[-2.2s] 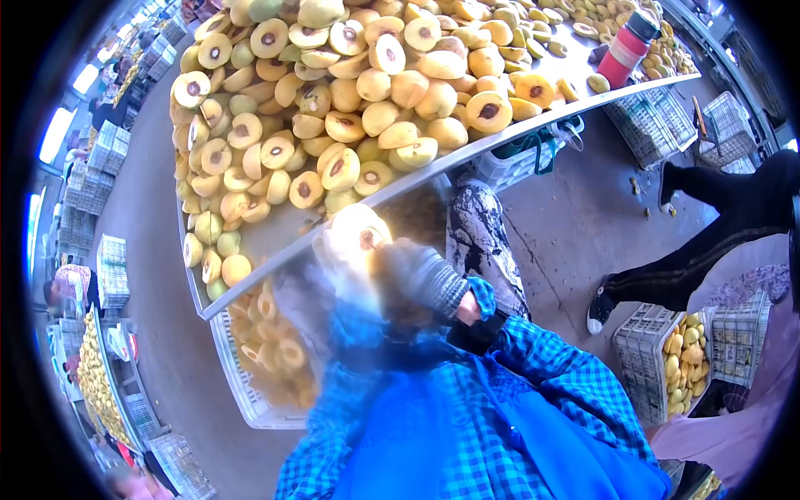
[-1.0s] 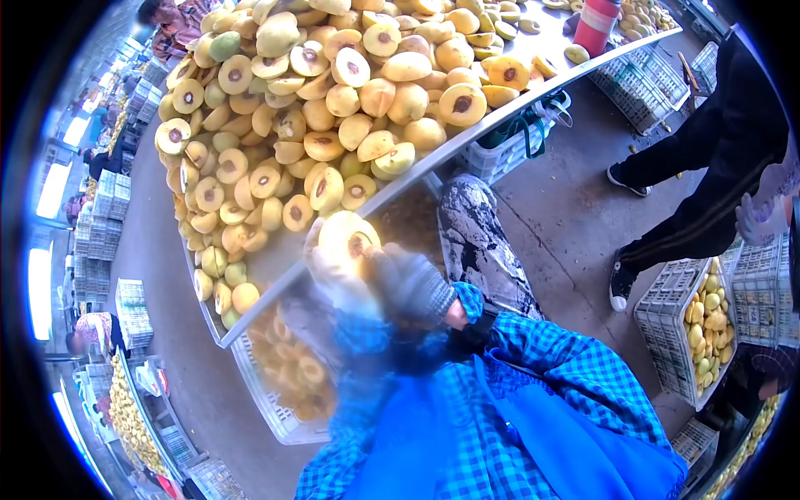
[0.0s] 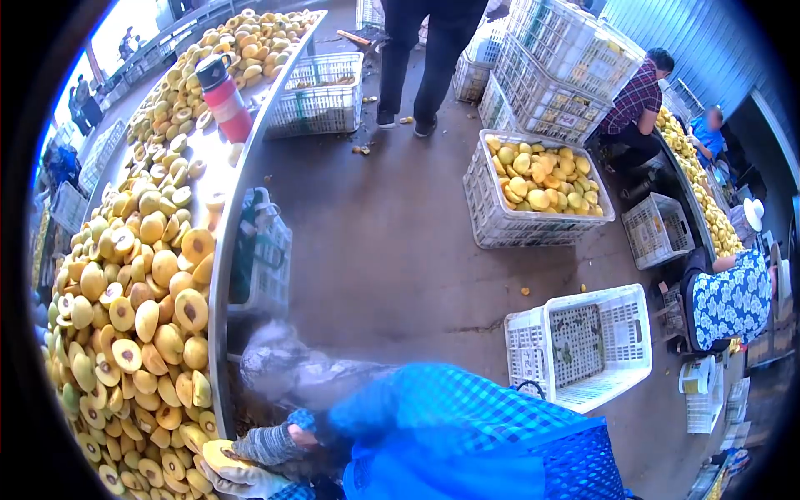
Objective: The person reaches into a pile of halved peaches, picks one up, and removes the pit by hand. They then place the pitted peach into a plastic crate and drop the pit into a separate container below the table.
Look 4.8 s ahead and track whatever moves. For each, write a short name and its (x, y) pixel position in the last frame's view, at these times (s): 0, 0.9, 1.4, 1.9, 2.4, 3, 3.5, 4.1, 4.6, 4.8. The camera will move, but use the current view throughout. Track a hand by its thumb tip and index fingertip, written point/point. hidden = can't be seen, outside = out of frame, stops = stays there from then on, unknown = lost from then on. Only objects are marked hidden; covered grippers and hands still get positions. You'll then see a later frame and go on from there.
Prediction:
yellow peach half: (225, 455) (239, 463) (242, 461) (245, 461) (239, 465) (237, 460) (225, 462) (252, 464) (273, 476) (275, 499)
small metal pitting knife: (232, 452) (242, 457) (248, 460) (252, 462) (252, 456) (252, 456) (238, 459) hidden hidden hidden
left hand: (227, 414)/(216, 407) (232, 473)/(225, 464) (233, 459)/(229, 449) (233, 461)/(231, 450) (230, 475)/(225, 465) (221, 471)/(220, 456) (212, 471)/(203, 460) (247, 467)/(238, 449) (259, 488)/(260, 468) outside/(262, 496)
right hand: (247, 453)/(244, 455) (263, 469)/(267, 469) (248, 468)/(260, 476) (250, 460)/(265, 468) (266, 465)/(267, 461) (270, 460)/(263, 460) (241, 463)/(267, 469) (292, 472)/(282, 478) (306, 483)/(301, 476) (298, 496)/(293, 488)

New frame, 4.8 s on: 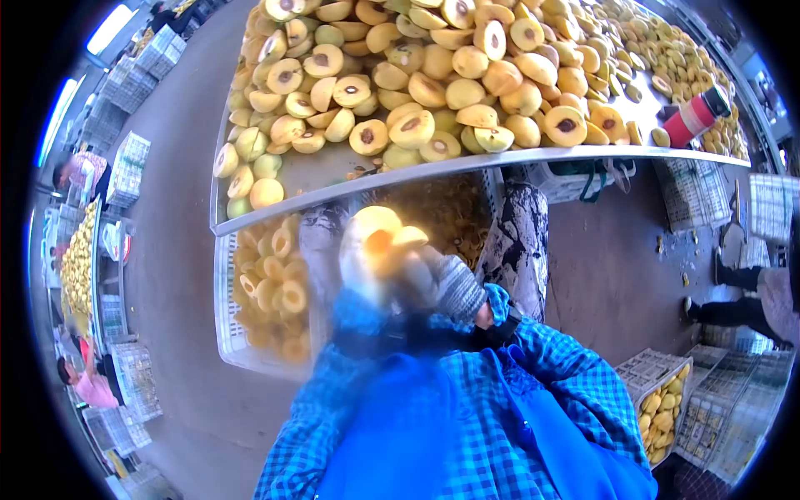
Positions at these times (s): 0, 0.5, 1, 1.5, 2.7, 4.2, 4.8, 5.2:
yellow peach half: (412, 127) (412, 127) (411, 119) (407, 176) (431, 209) (359, 218) hidden hidden
left hand: (344, 224)/(370, 216) (279, 207)/(251, 188) (434, 154)/(419, 117) (374, 146)/(418, 148) (416, 181)/(438, 178) (329, 196)/(352, 189) (379, 143)/(367, 112) (361, 128)/(357, 123)
right hand: (408, 274)/(410, 263) (414, 266)/(414, 269) (452, 248)/(447, 233) (447, 217)/(439, 191) (441, 243)/(436, 232) (426, 279)/(434, 265) (444, 228)/(452, 219) (438, 238)/(430, 226)

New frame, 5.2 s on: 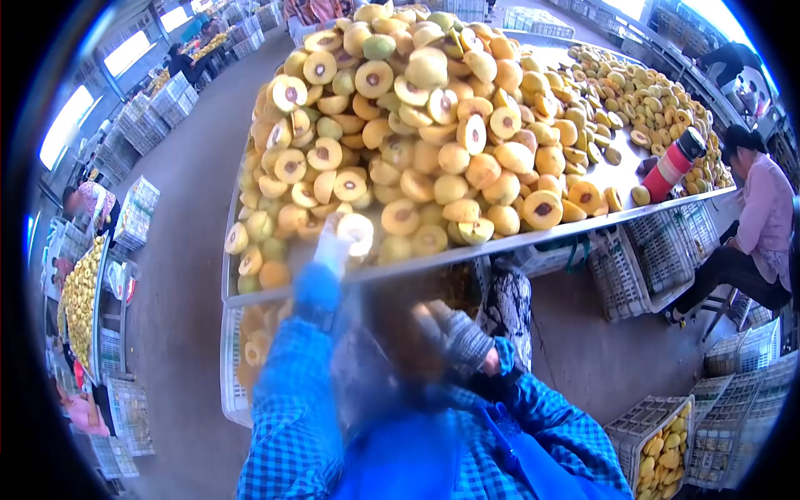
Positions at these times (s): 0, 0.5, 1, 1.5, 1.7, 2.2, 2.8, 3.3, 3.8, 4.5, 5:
yellow peach half: (355, 234) (381, 280) (370, 287) (392, 286) (408, 303) (420, 324) hidden hidden hidden hidden hidden
left hand: (359, 226)/(355, 219) (352, 261)/(380, 256) (369, 274)/(381, 279) (398, 276)/(401, 281) (415, 296)/(418, 304) (420, 306)/(423, 317) (291, 370)/(258, 355) (277, 334)/(252, 310) (250, 289)/(250, 280) (260, 141)/(239, 124) (332, 172)/(334, 145)
right hand: (427, 325)/(420, 314) (405, 309)/(401, 302) (409, 326)/(402, 307) (406, 322)/(405, 327) (414, 335)/(415, 347) (429, 335)/(416, 348) (417, 336)/(415, 347) (410, 331)/(415, 340) (418, 332)/(422, 338) (400, 330)/(399, 332) (411, 251)/(409, 237)

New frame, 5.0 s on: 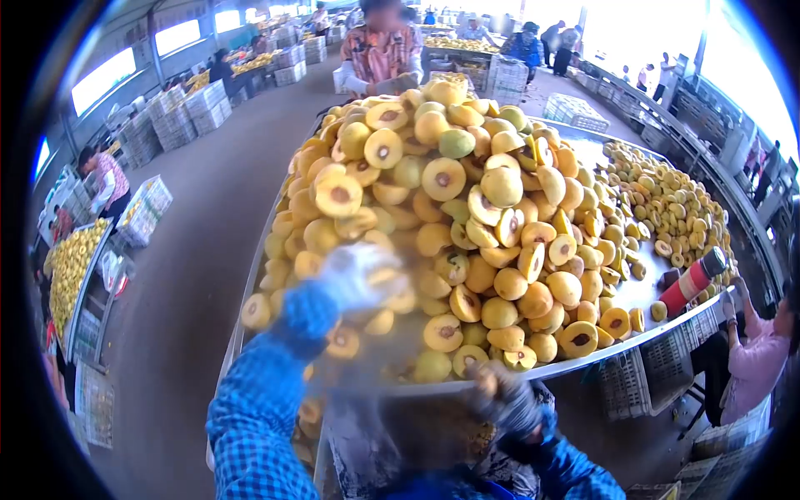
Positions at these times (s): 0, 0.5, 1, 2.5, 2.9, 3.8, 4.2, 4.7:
yellow peach half: hidden hidden hidden hidden hidden hidden (483, 346) (440, 420)
left hand: (394, 288)/(399, 257) (337, 194)/(328, 172) (371, 262)/(364, 231) (380, 244)/(380, 213) (447, 348)/(450, 311) (447, 407)/(451, 396) (466, 362)/(485, 355) (413, 398)/(446, 392)
right hand: (472, 390)/(470, 375) (438, 119)/(441, 103) (394, 235)/(395, 221) (438, 278)/(448, 261) (553, 259)/(554, 253) (576, 264)/(576, 254) (512, 400)/(526, 378) (474, 450)/(479, 438)

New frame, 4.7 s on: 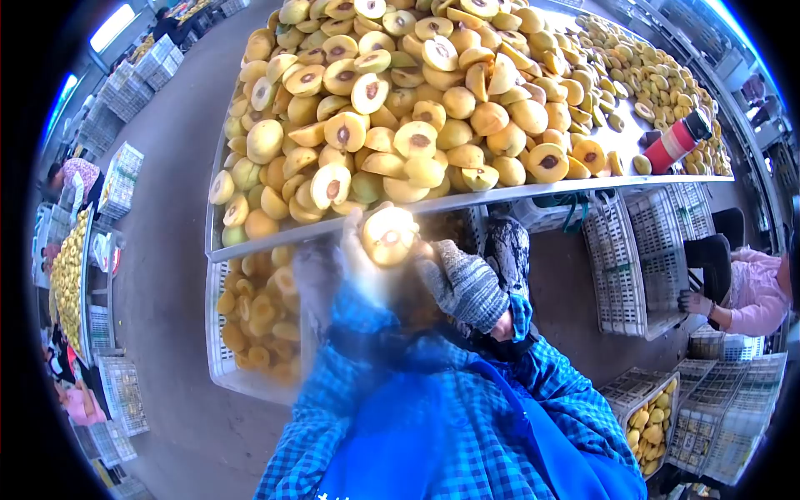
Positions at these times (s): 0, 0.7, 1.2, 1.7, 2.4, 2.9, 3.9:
yellow peach half: (390, 235) (405, 236) (426, 249) (412, 250) (425, 276) (411, 266) (319, 306)
left hand: (355, 209)/(392, 203) (372, 225)/(395, 207) (405, 237)/(422, 224) (383, 224)/(419, 224) (426, 244)/(444, 269) (423, 262)/(421, 246) (252, 310)/(263, 296)
right hand: (428, 264)/(433, 251) (429, 266)/(442, 258) (426, 248)/(423, 253) (430, 274)/(446, 269) (441, 299)/(449, 295) (430, 305)/(418, 300) (427, 299)/(417, 309)

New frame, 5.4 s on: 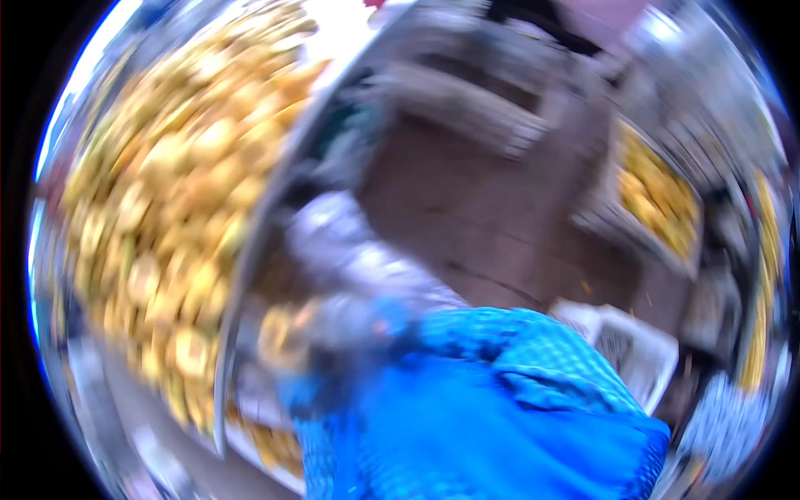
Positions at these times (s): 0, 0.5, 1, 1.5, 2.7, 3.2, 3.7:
yellow peach half: (191, 351) (191, 351) (191, 351) (191, 351) (186, 358) (201, 378) (223, 359)
small metal pitting knife: hidden hidden hidden hidden (290, 363) (223, 361) hidden
left hand: (251, 316)/(272, 299) (250, 353)/(261, 328) (261, 345)/(274, 327) (249, 349)/(263, 328) (194, 361)/(174, 365) (184, 390)/(191, 360) (203, 368)/(223, 345)
right hand: (307, 323)/(308, 319) (309, 357)/(289, 347) (314, 354)/(293, 345) (295, 349)/(321, 357) (301, 369)/(309, 370) (234, 371)/(240, 361) (260, 360)/(264, 344)

